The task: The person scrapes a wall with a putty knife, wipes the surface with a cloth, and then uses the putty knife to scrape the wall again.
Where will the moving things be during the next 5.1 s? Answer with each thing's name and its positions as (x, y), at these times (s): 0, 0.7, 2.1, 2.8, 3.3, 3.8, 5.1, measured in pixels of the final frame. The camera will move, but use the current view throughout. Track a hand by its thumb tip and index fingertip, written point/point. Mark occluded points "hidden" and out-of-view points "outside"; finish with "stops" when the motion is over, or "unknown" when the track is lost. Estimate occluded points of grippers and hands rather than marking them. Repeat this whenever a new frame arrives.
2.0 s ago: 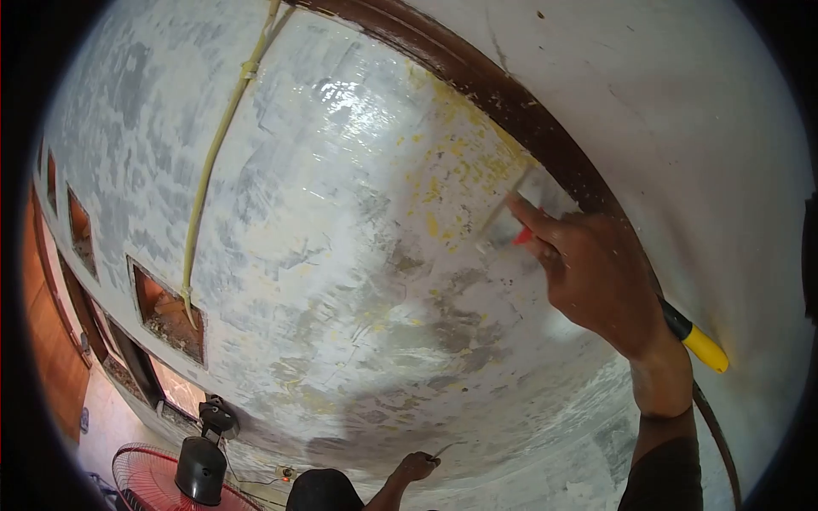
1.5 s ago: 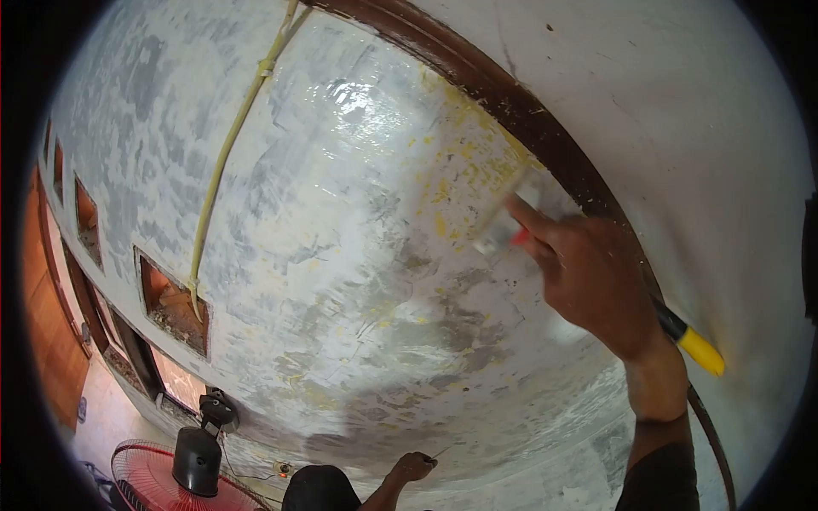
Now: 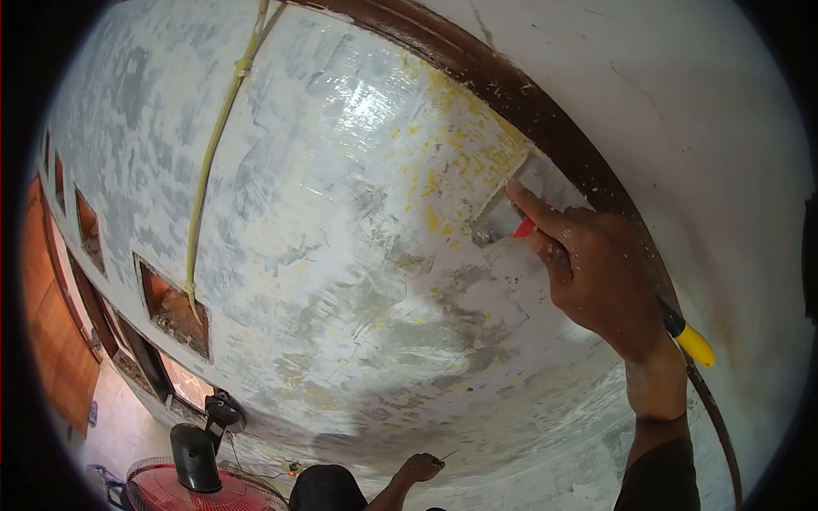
red scraper with black and yellow handle: (524, 227) (510, 218) (450, 177) (461, 183) (459, 356) hidden hidden
left hand: (445, 463)/(437, 466) (446, 464)/(437, 465) (448, 462)/(441, 463) (443, 463)/(437, 466) (444, 458)/(433, 467) (449, 459)/(438, 468) (441, 459)/(443, 446)
right hand: (544, 237)/(517, 182) (527, 234)/(510, 183) (479, 185)/(454, 141) (493, 194)/(470, 149) (465, 369)/(451, 331) outside/(436, 502) outside

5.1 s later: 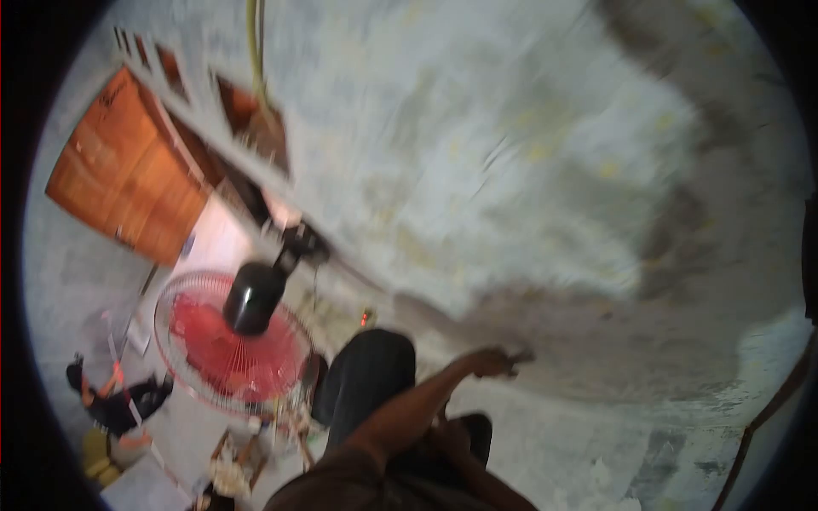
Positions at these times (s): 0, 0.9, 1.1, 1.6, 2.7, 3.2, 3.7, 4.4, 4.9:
red scraper with black and yellow handle: hidden (467, 401) (482, 401) (530, 398) (681, 426) (746, 360) (757, 348) (741, 357) (737, 360)
metal putty knife: (519, 358) (363, 391) (303, 397) (465, 415) (541, 435) (512, 414) (523, 405) (527, 397) (519, 393)
left hand: (518, 373)/(528, 356) (390, 412)/(395, 398) (341, 414)/(341, 405) (481, 450)/(473, 421) (529, 466)/(535, 449) (497, 437)/(500, 426) (515, 431)/(518, 418) (519, 425)/(520, 413) (514, 419)/(513, 407)
right hand: (427, 428)/(440, 411) (465, 412)/(482, 383) (477, 412)/(499, 383) (536, 410)/(530, 376) (668, 429)/(705, 398) (739, 374)/(761, 342) (750, 372)/(776, 328) (730, 379)/(756, 335) (727, 378)/(751, 333)

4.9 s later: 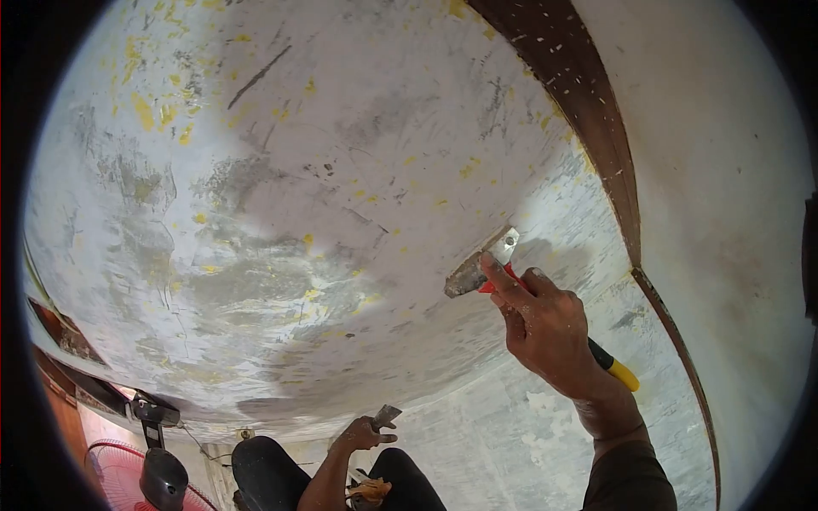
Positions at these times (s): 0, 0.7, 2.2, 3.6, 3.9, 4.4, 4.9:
red scraper with black and yellow handle: (492, 284) (486, 274) (553, 218) (551, 213) (552, 210) (580, 234) (565, 225)
right hand: (500, 301)/(485, 256) (501, 291)/(484, 246) (568, 233)/(549, 180) (563, 227)/(545, 171) (566, 227)/(547, 169) (578, 232)/(572, 242) (570, 203)/(576, 236)

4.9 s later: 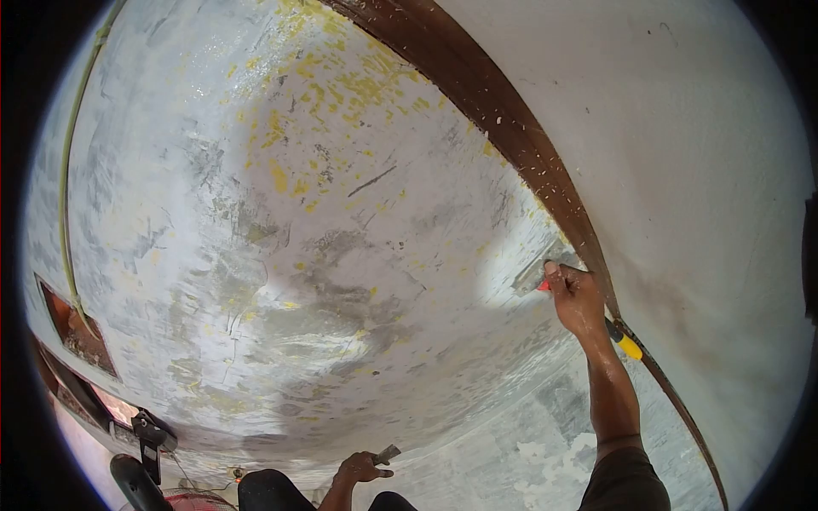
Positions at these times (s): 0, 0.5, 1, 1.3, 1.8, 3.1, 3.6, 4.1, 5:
red scraper with black and yellow handle: (546, 284) (552, 288) (540, 279) (555, 284) (549, 282) (539, 276) (519, 257) (524, 277) (513, 271)
right hand: (549, 267)/(555, 291) (554, 268)/(563, 293) (547, 263)/(551, 278) (558, 261)/(566, 287) (551, 262)/(555, 283) (539, 254)/(543, 275) (519, 230)/(533, 257) (526, 251)/(540, 280) (513, 242)/(527, 272)

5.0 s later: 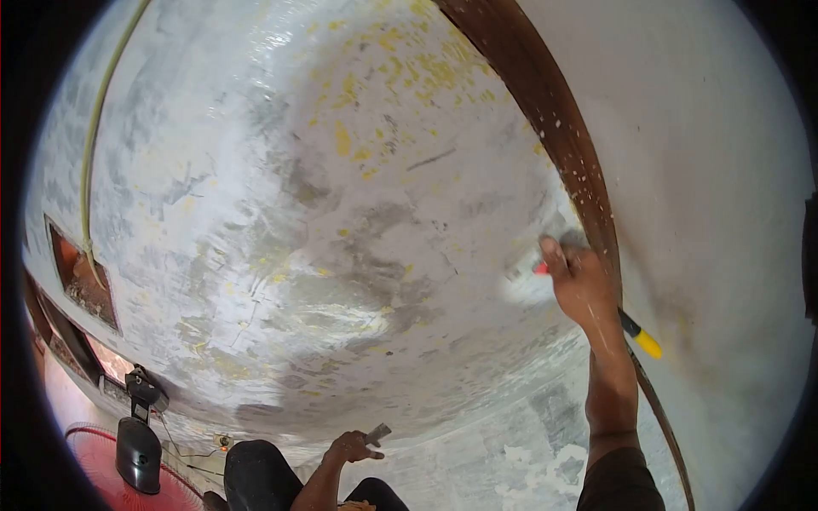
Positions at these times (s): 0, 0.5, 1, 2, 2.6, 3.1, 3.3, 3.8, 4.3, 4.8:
red scraper with black and yellow handle: (541, 268) (547, 269) (424, 469) hidden (331, 504) (329, 499) (331, 498) (374, 483) (420, 462) (549, 350)
metal putty knife: (377, 434) (379, 436) (378, 427) (379, 426) (288, 442) (197, 474) (176, 502) (307, 489) (412, 449) (393, 454)
left hand: (383, 460)/(376, 448) (387, 457)/(380, 447) (388, 451)/(384, 440) (387, 452)/(385, 442) (316, 453)/(315, 450) (222, 482)/(209, 478) (202, 505)/(184, 497) (431, 507)/(415, 481) (421, 486)/(408, 443) (402, 477)/(389, 463)
right hand: (545, 240)/(552, 271) (541, 237)/(547, 264) (416, 461)/(417, 473) outside/(319, 501) (327, 503)/(327, 496) (329, 504)/(328, 499) (334, 502)/(328, 496) (334, 490)/(331, 487) (418, 473)/(416, 461) (544, 365)/(560, 325)

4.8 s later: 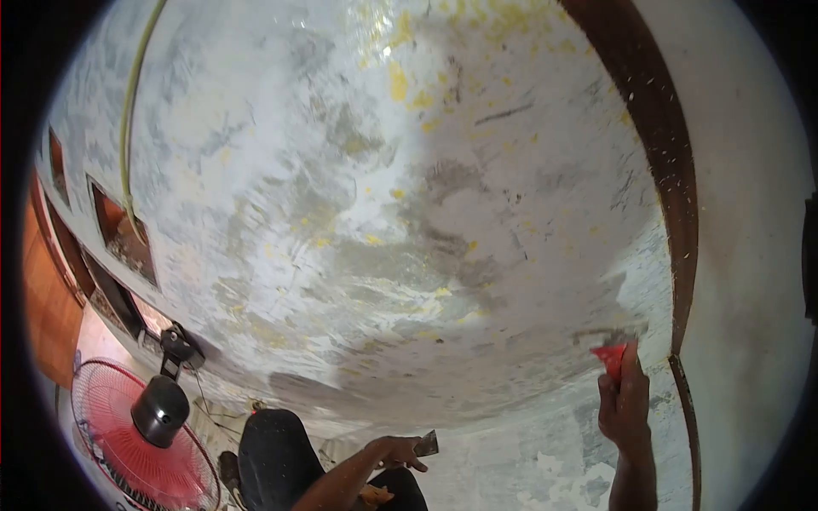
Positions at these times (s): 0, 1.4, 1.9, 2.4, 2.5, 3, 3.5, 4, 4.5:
red scraper with black and yellow handle: (612, 360) (533, 105) (500, 118) (496, 117) (504, 119) (431, 66) (491, 89) (488, 95) (492, 68)
metal putty knife: (424, 446) (415, 429) (413, 428) (418, 426) (418, 428) (412, 426) stops
left hand: (427, 471)/(418, 454) (417, 459)/(410, 428) (417, 461)/(409, 425) (417, 459)/(414, 421) (417, 460)/(414, 423) (412, 460)/(408, 424) (413, 456)/(408, 414) (412, 459)/(409, 423) (410, 456)/(408, 416)
right hand: (604, 377)/(628, 333) (567, 143)/(561, 76) (541, 169)/(543, 103) (538, 161)/(537, 102) (550, 164)/(546, 104) (479, 102)/(481, 35) (528, 118)/(531, 69) (521, 121)/(524, 72) (507, 94)/(508, 57)

